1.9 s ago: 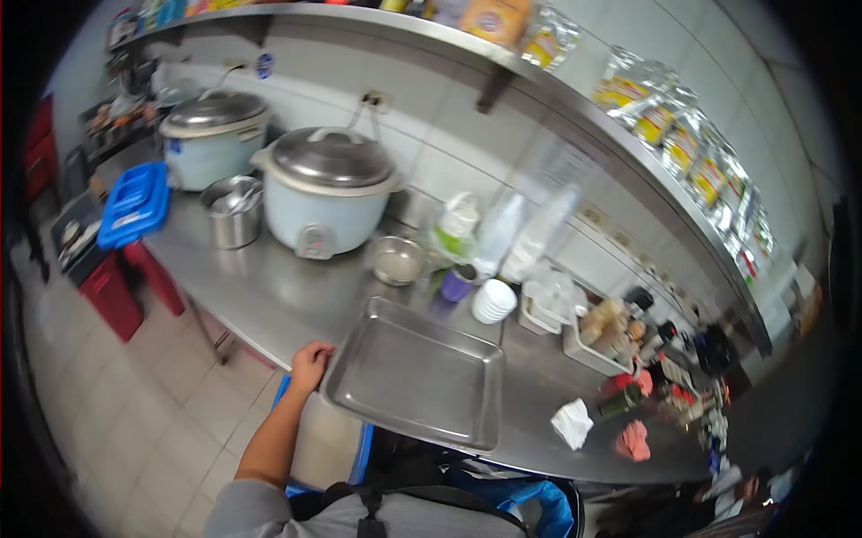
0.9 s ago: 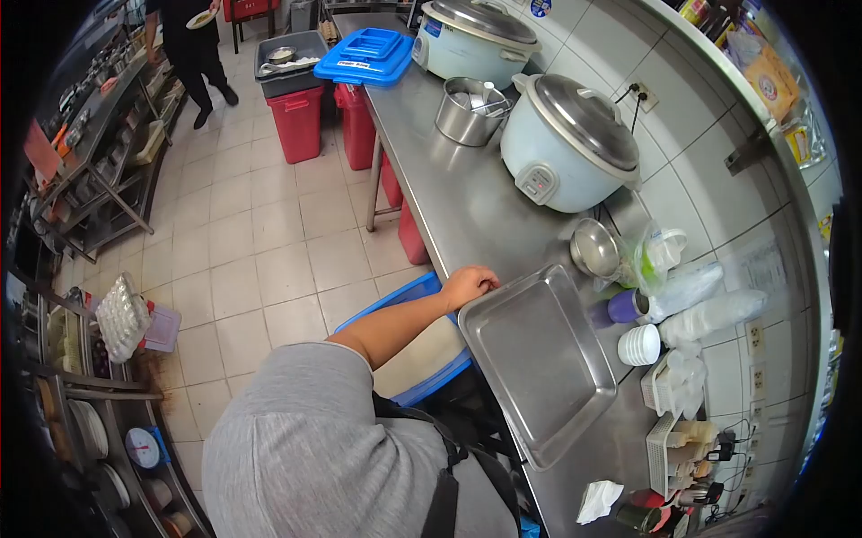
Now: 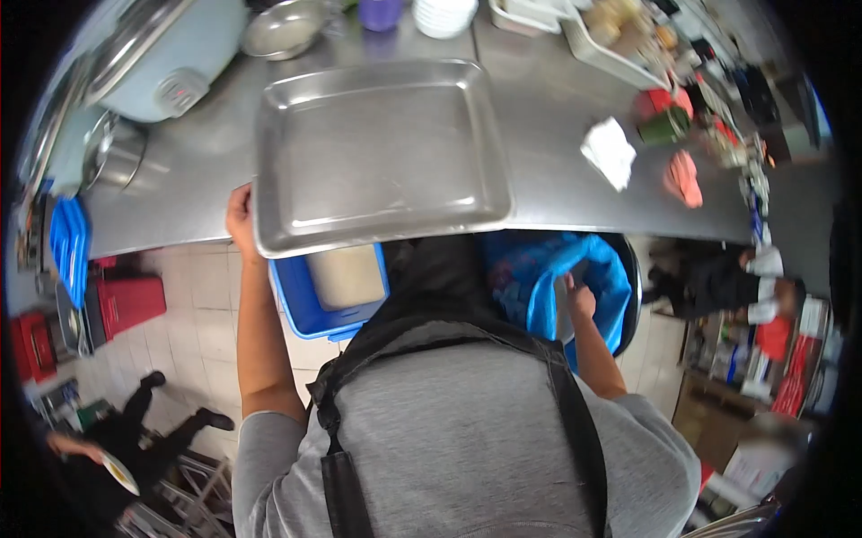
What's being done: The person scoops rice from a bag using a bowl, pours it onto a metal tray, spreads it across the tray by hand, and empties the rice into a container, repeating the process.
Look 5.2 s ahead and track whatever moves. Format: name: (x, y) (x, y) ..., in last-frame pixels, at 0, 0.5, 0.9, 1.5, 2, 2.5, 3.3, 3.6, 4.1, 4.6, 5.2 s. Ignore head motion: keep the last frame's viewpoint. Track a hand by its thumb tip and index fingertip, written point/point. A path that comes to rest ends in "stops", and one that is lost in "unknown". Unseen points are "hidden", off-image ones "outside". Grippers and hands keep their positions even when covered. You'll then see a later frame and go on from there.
wide white bowl: (563, 304) (557, 324) (558, 299) (551, 320) (557, 314) (554, 301) (574, 310) (584, 309) (597, 299) (559, 190) (449, 109)
right hand: (566, 274)/(574, 291) (574, 314)/(563, 325) (570, 282)/(576, 285) (560, 327)/(546, 339) (582, 336)/(564, 335) (579, 322)/(554, 315) (604, 343)/(593, 321) (613, 343)/(601, 322) (633, 336)/(618, 315) (626, 207)/(598, 188) (501, 80)/(492, 88)

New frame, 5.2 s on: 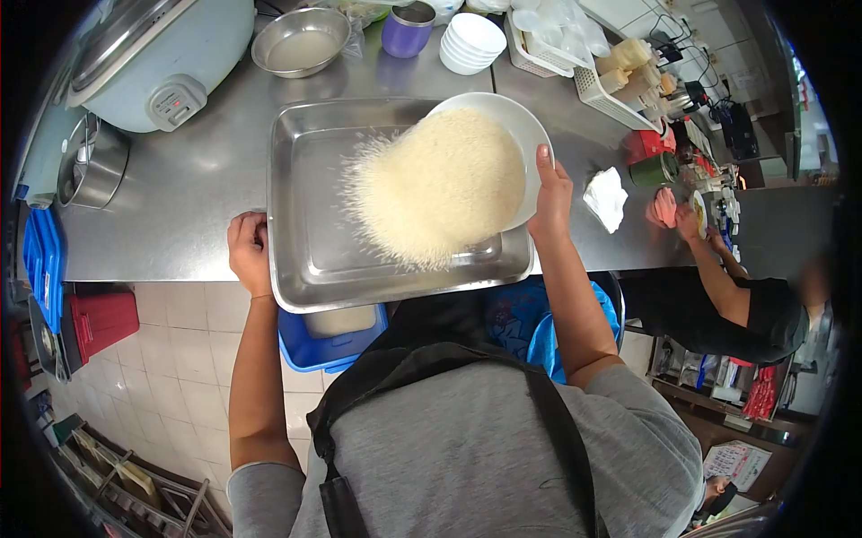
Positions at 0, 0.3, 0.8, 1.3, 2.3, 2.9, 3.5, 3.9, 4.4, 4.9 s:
wide white bowl: (485, 164) (457, 144) (556, 140) (591, 203) (494, 177) (491, 162) (504, 159) (523, 153) (491, 187) (570, 209)
left hand: (261, 227)/(265, 217) (260, 227)/(264, 217) (260, 228)/(265, 219) (245, 221)/(247, 214) (458, 247)/(460, 213) (464, 246)/(468, 213) (451, 226)/(454, 197) (426, 254)/(423, 243) (392, 210)/(441, 183) (367, 178)/(366, 157)
right hand: (543, 145)/(526, 146) (507, 161)/(498, 122) (606, 165)/(621, 144) (618, 230)/(610, 219) (559, 180)/(565, 146) (570, 169)/(577, 145) (578, 167)/(577, 150) (597, 165)/(578, 142) (565, 191)/(538, 170) (618, 227)/(596, 207)

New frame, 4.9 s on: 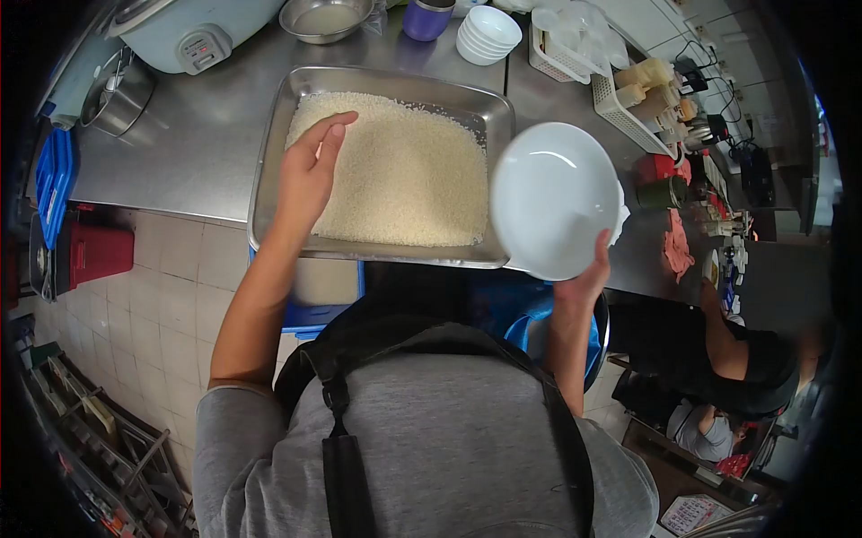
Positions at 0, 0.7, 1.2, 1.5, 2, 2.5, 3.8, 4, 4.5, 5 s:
left hand: (345, 127)/(352, 112) (459, 176)/(473, 144) (392, 166)/(400, 132) (394, 198)/(383, 152) (409, 239)/(430, 214) (387, 208)/(378, 152) (485, 207)/(488, 199) (426, 156)/(427, 143) (532, 160)/(511, 136) (420, 107)/(397, 92)
right hand: (608, 230)/(587, 208) (591, 233)/(584, 222) (494, 285)/(521, 246) (490, 265)/(503, 214) (487, 266)/(507, 217) (491, 265)/(499, 226) stops

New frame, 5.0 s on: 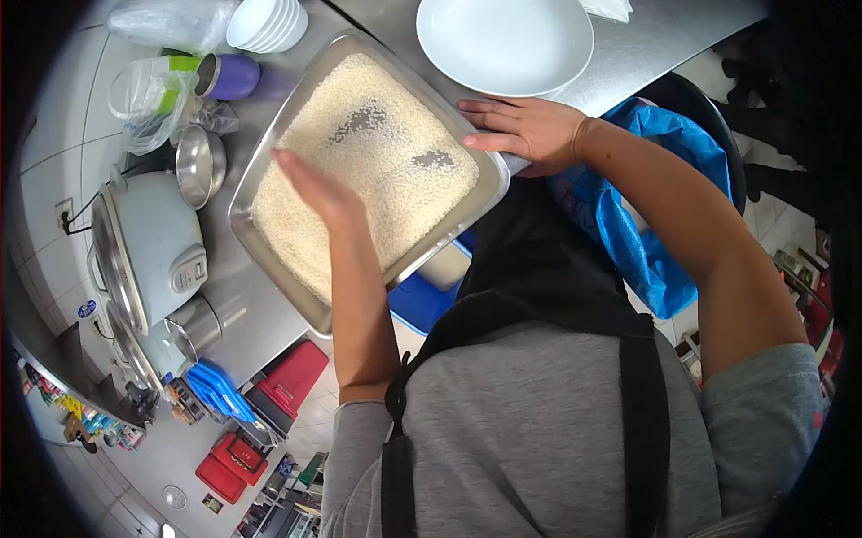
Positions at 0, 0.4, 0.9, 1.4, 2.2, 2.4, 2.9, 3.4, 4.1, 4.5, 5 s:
left hand: (286, 156)/(277, 152) (324, 85)/(295, 78) (280, 160)/(264, 157) (280, 212)/(268, 203) (343, 283)/(289, 252) (358, 284)/(311, 251) (277, 198)/(251, 192) (315, 122)/(290, 123) (402, 168)/(392, 142) (375, 247)/(351, 206) (385, 179)/(373, 130)

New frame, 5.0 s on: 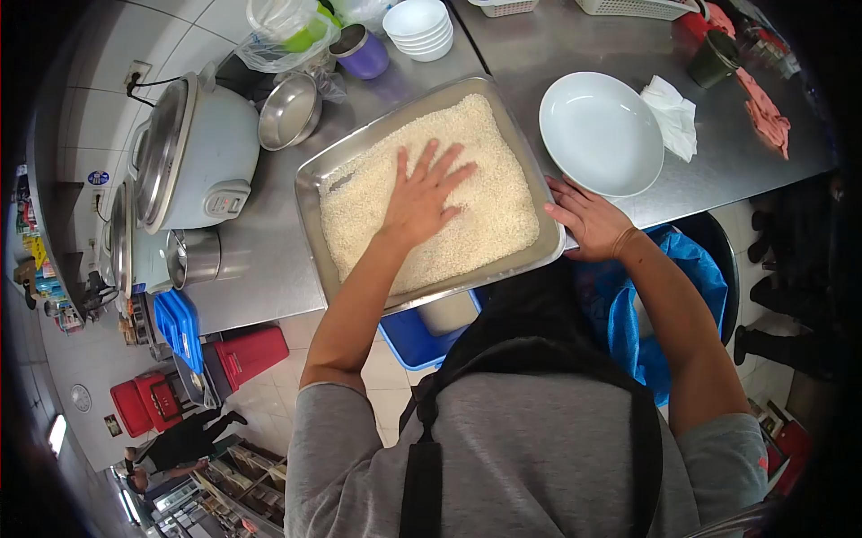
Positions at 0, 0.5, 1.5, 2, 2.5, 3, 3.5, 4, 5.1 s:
rectangular metal tray: (428, 196) (428, 196) (428, 196) (428, 196) (428, 196) (428, 196) (428, 196) (428, 196) (391, 248)
left hand: (461, 210)/(474, 166) (395, 218)/(385, 181) (492, 254)/(502, 230) (384, 234)/(381, 209) (480, 190)/(471, 153) (419, 199)/(415, 172) (482, 230)/(468, 199) (404, 275)/(418, 263) (338, 347)/(319, 338)

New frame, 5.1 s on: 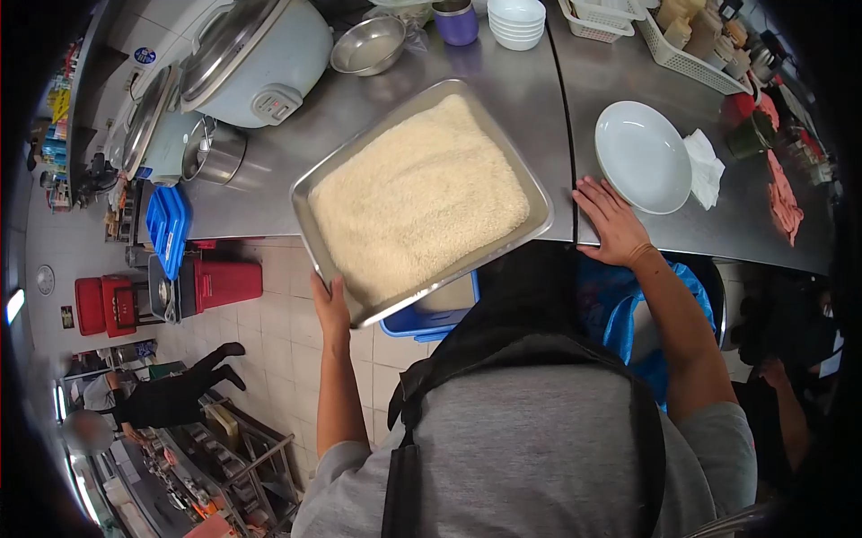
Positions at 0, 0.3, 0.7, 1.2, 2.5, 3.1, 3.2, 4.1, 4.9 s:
rectangular metal tray: (419, 202) (390, 245) (355, 345) (369, 336) (390, 310) (350, 321) (325, 329) (466, 169) (490, 155)
left hand: (339, 276)/(321, 263) (348, 334)/(347, 322) (330, 419)/(336, 411) (343, 393)/(344, 387) (335, 366)/(332, 341) (304, 382)/(290, 361) (279, 391)/(264, 374) (372, 220)/(371, 210) (357, 182)/(374, 182)
right hand: (585, 247)/(574, 191) (585, 247)/(573, 194) (585, 246)/(570, 196) (583, 243)/(567, 194) (584, 242)/(568, 195) (585, 245)/(572, 195) (585, 246)/(573, 196) (662, 257)/(682, 238) (595, 321)/(617, 320)

